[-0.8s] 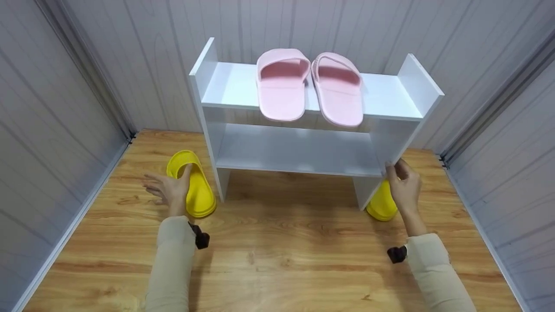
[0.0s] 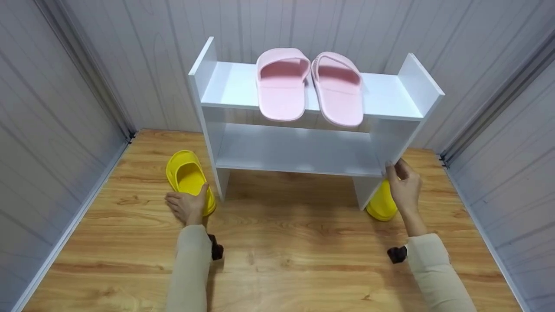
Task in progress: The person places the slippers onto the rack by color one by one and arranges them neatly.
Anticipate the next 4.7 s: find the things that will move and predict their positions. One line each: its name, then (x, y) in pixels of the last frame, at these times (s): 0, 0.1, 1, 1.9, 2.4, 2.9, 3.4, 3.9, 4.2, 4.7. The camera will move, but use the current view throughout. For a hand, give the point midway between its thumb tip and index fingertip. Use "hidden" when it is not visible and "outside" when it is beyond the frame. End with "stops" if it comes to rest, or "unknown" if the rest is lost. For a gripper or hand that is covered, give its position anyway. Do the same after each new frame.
left hand: (184, 186) (185, 187) (192, 190) (187, 193) (183, 192) (182, 193) (182, 194) (180, 193) (178, 193) (176, 197)

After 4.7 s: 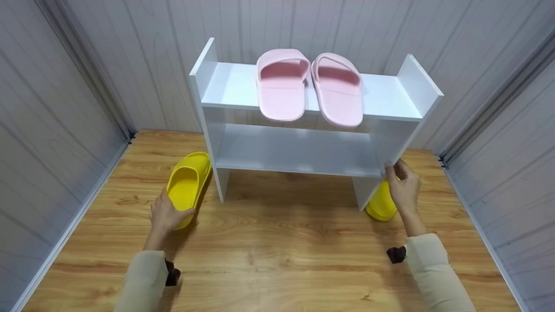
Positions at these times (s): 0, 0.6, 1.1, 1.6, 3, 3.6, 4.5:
yellow slipper: (186, 188) (180, 197) (172, 205) (172, 222) (218, 213) (229, 202) (242, 179)
left hand: (176, 197) (168, 204) (160, 213) (154, 226) (191, 220) (203, 212) (222, 192)

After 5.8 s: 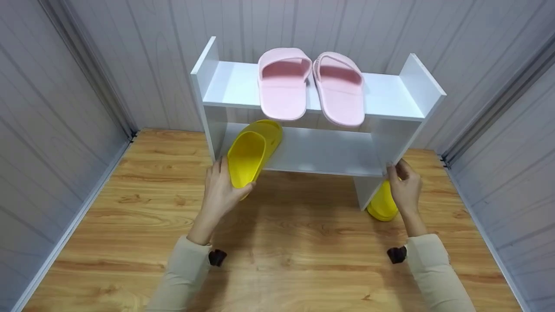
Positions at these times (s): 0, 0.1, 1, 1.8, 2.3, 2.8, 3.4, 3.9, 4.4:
yellow slipper: (251, 155) (252, 154) (247, 158) (263, 156) (267, 152) stops
left hand: (238, 168) (239, 167) (226, 180) (249, 177) (256, 172) (259, 169) (211, 145) (216, 149) (214, 149)

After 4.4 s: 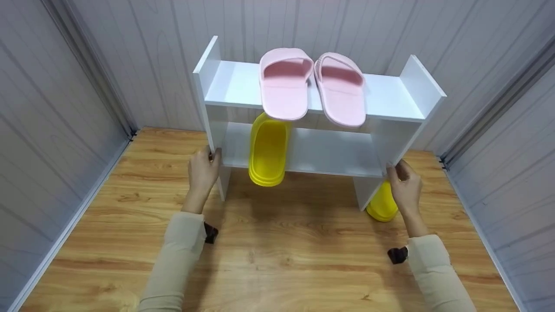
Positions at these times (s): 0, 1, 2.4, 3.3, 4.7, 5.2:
yellow slipper: (383, 201) (391, 191) (393, 192) (394, 197) (395, 202) (400, 206)
right hand: (387, 160) (393, 186) (392, 194) (395, 198) (396, 200) (401, 203)

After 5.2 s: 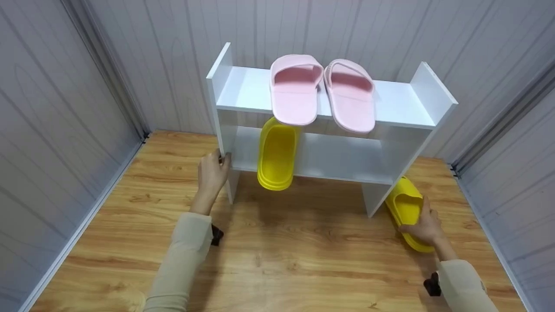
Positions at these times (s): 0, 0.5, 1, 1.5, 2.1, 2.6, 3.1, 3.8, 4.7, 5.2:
yellow slipper: (409, 213) (410, 218) (415, 227) (423, 242) (396, 239) (371, 231) (352, 224) (354, 199) (363, 176) (360, 168)
right hand: (410, 210) (410, 214) (418, 223) (427, 236) (405, 235) (383, 230) (367, 225) (369, 207) (366, 182) (364, 178)

